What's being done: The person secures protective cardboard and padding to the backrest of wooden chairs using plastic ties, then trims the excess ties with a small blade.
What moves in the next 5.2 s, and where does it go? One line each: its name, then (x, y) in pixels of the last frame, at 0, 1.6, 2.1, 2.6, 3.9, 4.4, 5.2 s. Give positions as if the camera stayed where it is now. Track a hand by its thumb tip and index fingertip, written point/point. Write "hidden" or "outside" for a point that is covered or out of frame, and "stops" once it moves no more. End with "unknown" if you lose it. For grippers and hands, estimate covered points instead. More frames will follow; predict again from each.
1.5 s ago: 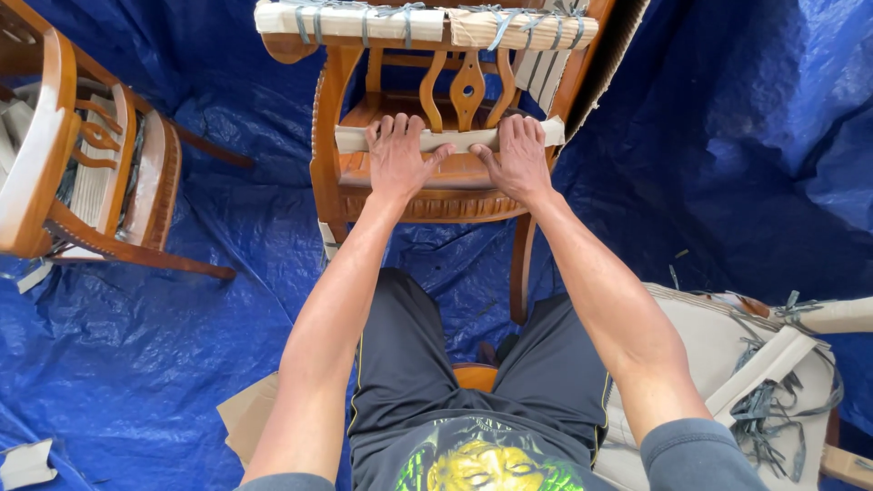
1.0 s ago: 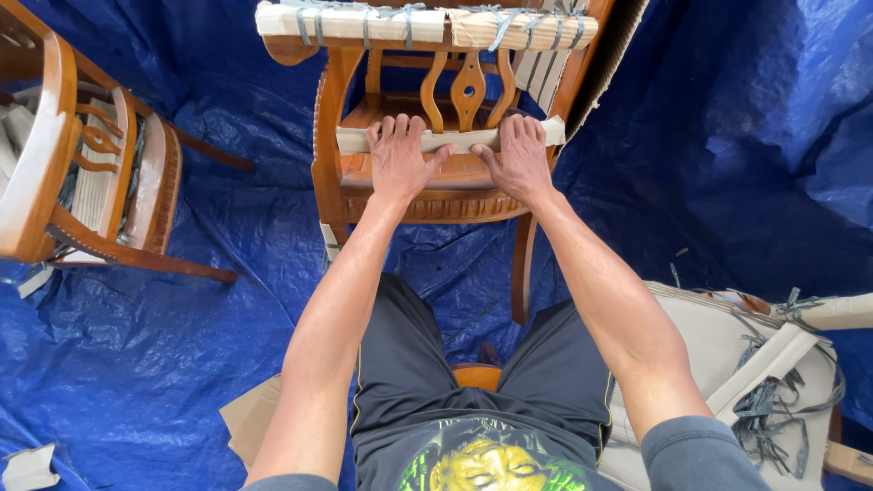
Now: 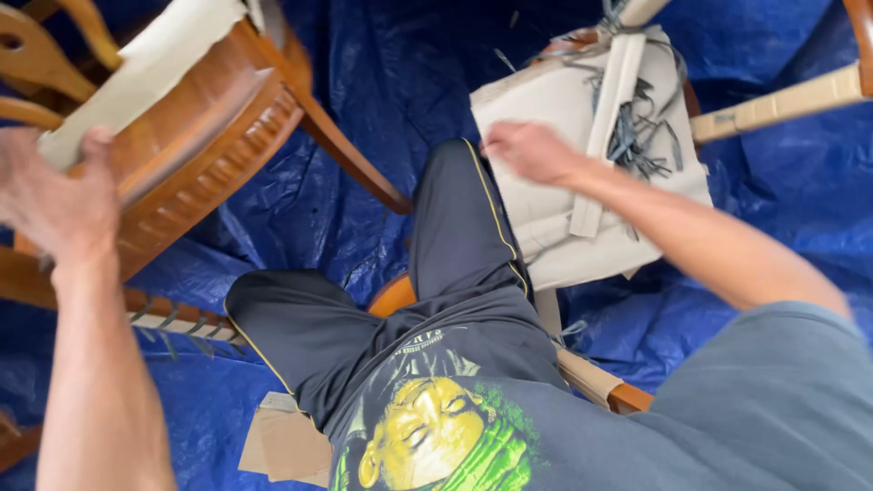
long folded cardboard strip: (96, 116) hidden hidden (77, 90) (155, 113) (266, 112) (269, 121)
dark grey plastic tie: hidden hidden hidden (626, 97) (484, 113) (282, 173) (266, 183)
long dark plastic tie: hidden (723, 189) (678, 173) hidden (633, 241) stops
right hand: (490, 148)/(489, 144) (774, 108)/(773, 105) (702, 147)/(711, 138) (627, 101)/(635, 111) (481, 136)/(473, 140) (260, 131)/(254, 133) (234, 117)/(227, 146)

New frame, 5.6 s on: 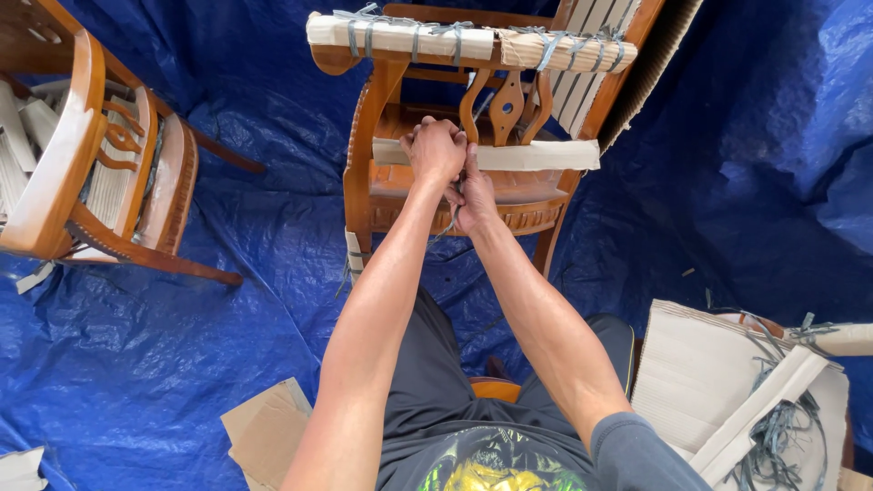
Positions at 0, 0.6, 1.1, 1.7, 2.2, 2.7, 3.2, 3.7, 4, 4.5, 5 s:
long folded cardboard strip: (487, 157) (486, 152) (493, 151) (488, 149) (483, 140) (509, 151) (503, 155) (519, 166) (491, 172) stops
dark grey plastic tie: (457, 184) (456, 147) (469, 147) (467, 139) (468, 126) (477, 132) (479, 136) (480, 138) (474, 130) (457, 120) (455, 137)
left hand: (461, 136)/(455, 141) (460, 138)/(454, 133) (454, 143)/(456, 135) (455, 143)/(461, 136) (459, 137)/(464, 122) (475, 126)/(466, 120) (480, 115)/(469, 113) (485, 115)/(471, 116) (472, 122)/(464, 124) (458, 130)/(456, 133) (449, 137)/(444, 142)
right hand: (475, 142)/(457, 168) (457, 153)/(447, 172) (460, 154)/(450, 166) (469, 106)/(469, 129) (467, 57)/(461, 77) (486, 150)/(484, 143) (472, 156)/(459, 160) (462, 186)/(459, 207) (468, 169)/(467, 188) (459, 152)/(460, 165) (478, 124)/(471, 118)

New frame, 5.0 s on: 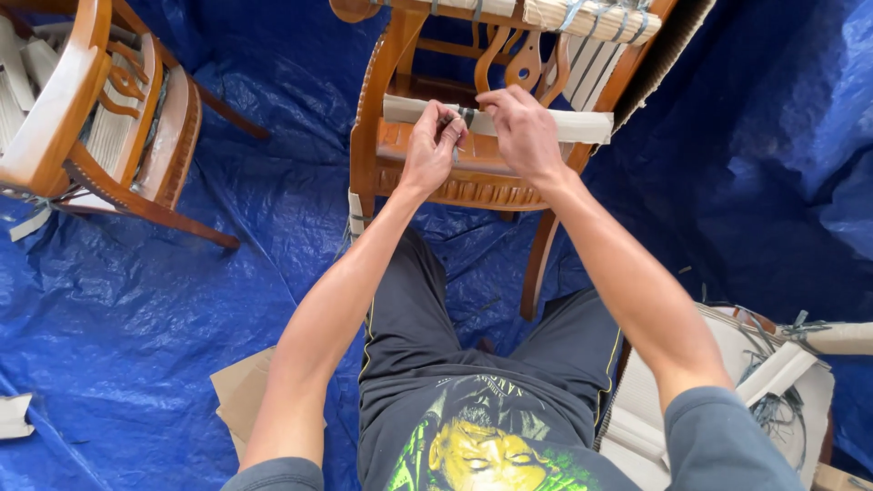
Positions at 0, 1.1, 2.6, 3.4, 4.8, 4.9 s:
dark grey plastic tie: (467, 117) (479, 116) (487, 124) (505, 124) stops
left hand: (460, 118)/(455, 123) (474, 124)/(469, 129) (480, 122)/(476, 118) (491, 111)/(489, 128) (483, 135)/(486, 138) (484, 135)/(486, 140)
right hand: (490, 103)/(484, 98) (480, 107)/(480, 107) (495, 121)/(490, 112) (516, 122)/(513, 111) (511, 105)/(518, 107) (512, 103)/(518, 106)

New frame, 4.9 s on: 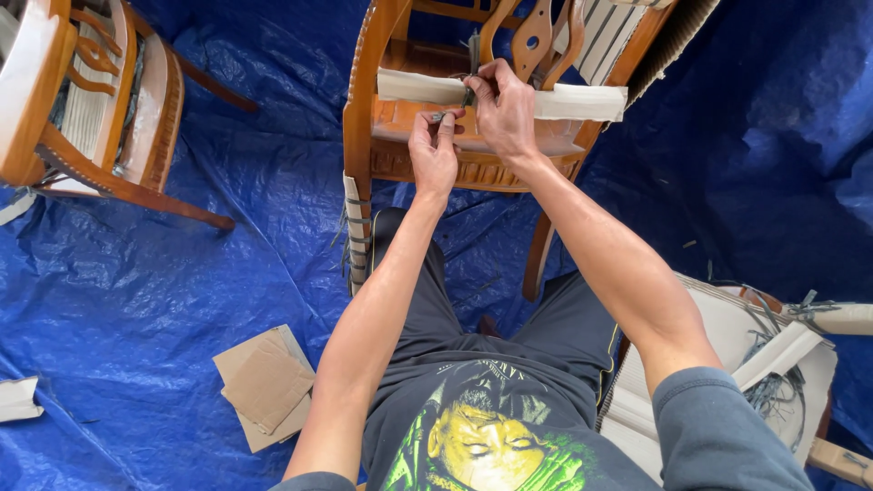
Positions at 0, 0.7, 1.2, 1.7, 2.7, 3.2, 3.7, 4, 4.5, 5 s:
dark grey plastic tie: (468, 93) (463, 102) (471, 97) (470, 96) (476, 108) (476, 108) (468, 102) (506, 45) stops
long dark plastic tie: hidden hidden hidden hidden hidden hidden hidden hidden (785, 302) (763, 298)
left hand: (450, 114)/(452, 118) (462, 77)/(452, 74) (461, 104)/(460, 99) (466, 93)/(470, 61) (468, 94)/(475, 82) (461, 99)/(457, 94) (446, 91)/(452, 78) (396, 117)/(393, 94) (464, 282)/(463, 270) (454, 294)/(454, 283)
right hand: (473, 75)/(480, 78) (471, 96)/(467, 87) (469, 82)/(476, 88) (472, 96)/(479, 98) (482, 101)/(488, 91) (493, 122)/(497, 116) (539, 155)/(548, 140) (622, 257)/(620, 251) (764, 320)/(765, 321) (742, 303)/(757, 310)

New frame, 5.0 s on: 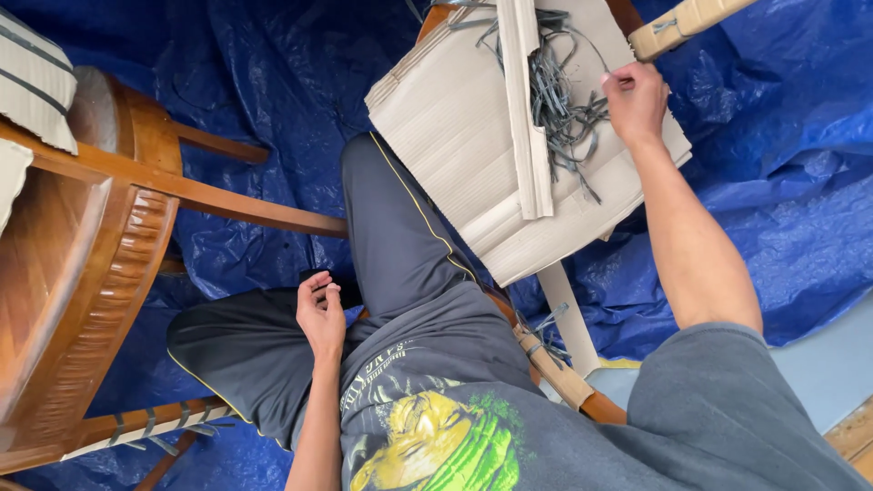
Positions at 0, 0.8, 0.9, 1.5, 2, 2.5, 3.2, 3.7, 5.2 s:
dark grey plastic tie: hidden (597, 103) (597, 103) (587, 99) (677, 95) (417, 219) (299, 230) (86, 181) outside
long dark plastic tie: (604, 68) (641, 34) (621, 55) (610, 92) (610, 92) (610, 92) (610, 92) hidden hidden
left hand: (331, 285)/(325, 275) (338, 286)/(332, 273) (335, 286)/(329, 274) (328, 287)/(323, 275) (330, 283)/(325, 272) (445, 244)/(492, 244) (383, 262)/(393, 292) outside outside
right hand: (604, 79)/(621, 76) (667, 63)/(676, 55) (653, 66)/(664, 43) (595, 102)/(608, 98) (725, 95)/(734, 101) (482, 298)/(462, 265) (313, 227)/(304, 229) (92, 178)/(97, 187) outside

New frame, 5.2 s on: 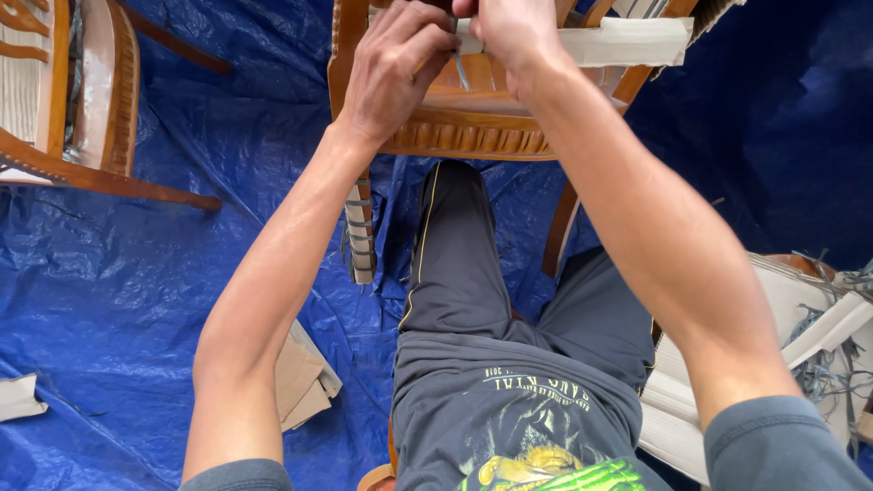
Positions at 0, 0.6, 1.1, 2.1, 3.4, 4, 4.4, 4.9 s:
dark grey plastic tie: (458, 52) (452, 31) (441, 53) (435, 51) (460, 51) (437, 36) (455, 34) (461, 38)
left hand: (448, 54)/(446, 44) (459, 6)/(448, 5) (444, 8)/outside (433, 69)/(428, 76) (443, 118)/(446, 113) (428, 26)/(422, 24) outside (455, 51)/(447, 52)
right hand: outside/(468, 7) (496, 69)/(476, 68) (431, 58)/(438, 48) (433, 116)/(434, 113) (465, 2)/outside (453, 31)/(453, 30) (455, 34)/(465, 46) (456, 30)/(462, 47)

